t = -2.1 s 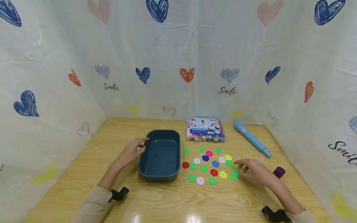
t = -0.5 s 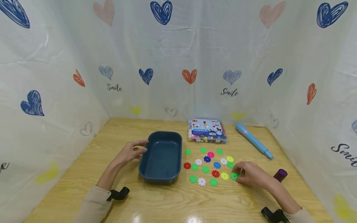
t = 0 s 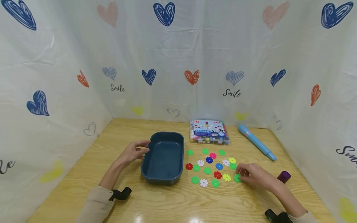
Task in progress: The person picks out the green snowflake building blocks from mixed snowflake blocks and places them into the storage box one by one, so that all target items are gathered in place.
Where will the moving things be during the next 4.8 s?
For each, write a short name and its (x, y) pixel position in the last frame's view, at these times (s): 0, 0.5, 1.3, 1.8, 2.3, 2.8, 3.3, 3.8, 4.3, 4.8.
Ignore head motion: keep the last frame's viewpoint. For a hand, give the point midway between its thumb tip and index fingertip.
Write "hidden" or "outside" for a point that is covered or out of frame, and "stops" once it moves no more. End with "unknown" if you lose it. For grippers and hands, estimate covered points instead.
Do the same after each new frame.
green snowflake block: (238, 178) (237, 177) (231, 162) (221, 156) (208, 152) (194, 147) (182, 142) (172, 139) (167, 140) (163, 142)
right hand: (237, 179) (236, 175) (230, 161) (220, 155) (206, 151) (191, 145) (179, 140) (169, 136) (164, 137) (161, 139)

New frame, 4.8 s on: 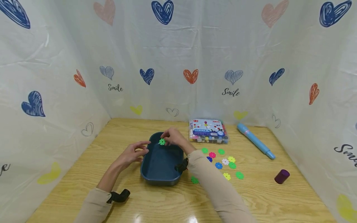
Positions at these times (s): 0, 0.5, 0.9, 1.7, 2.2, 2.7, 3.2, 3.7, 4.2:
right hand: (160, 139) (159, 143) (158, 143) (170, 133) (197, 147) (225, 165) (238, 172) (238, 174) (238, 175)

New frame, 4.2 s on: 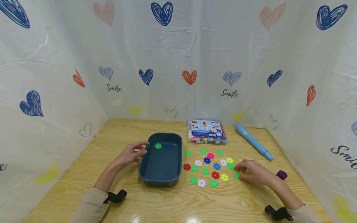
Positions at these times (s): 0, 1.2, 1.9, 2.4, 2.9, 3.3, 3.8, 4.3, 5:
green snowflake block: (237, 176) (237, 175) (238, 176) (237, 175) (236, 174) (235, 170) (228, 160) (213, 151) (191, 147)
right hand: (236, 175) (235, 177) (237, 179) (237, 178) (236, 176) (235, 168) (227, 159) (210, 151) (186, 146)

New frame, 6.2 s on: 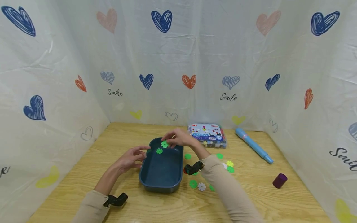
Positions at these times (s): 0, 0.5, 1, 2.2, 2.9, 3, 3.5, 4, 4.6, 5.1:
green snowflake block: (165, 144) (160, 149) (160, 152) (158, 157) stops
right hand: (162, 142) (158, 147) (158, 151) (159, 149) (179, 147) (183, 149) (208, 156) (224, 167) (228, 171) (229, 171)

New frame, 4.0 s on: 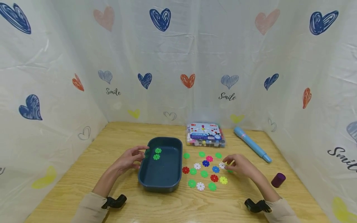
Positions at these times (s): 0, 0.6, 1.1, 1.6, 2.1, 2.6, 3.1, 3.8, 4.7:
green snowflake block: (230, 170) (229, 168) (229, 169) (230, 168) (229, 166) (223, 164) (215, 160) (196, 154) (171, 153)
right hand: (223, 167) (227, 171) (228, 171) (228, 170) (227, 165) (222, 162) (214, 159) (192, 154) (168, 153)

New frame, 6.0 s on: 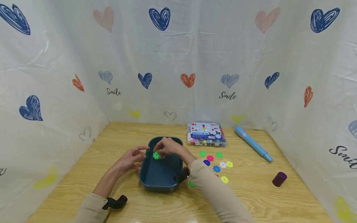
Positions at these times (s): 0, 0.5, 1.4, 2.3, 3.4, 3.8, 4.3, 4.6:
green snowflake block: (156, 155) (156, 161) stops
right hand: (153, 153) (153, 159) (154, 156) (192, 155) (212, 186) (212, 187) (212, 186) (212, 183)

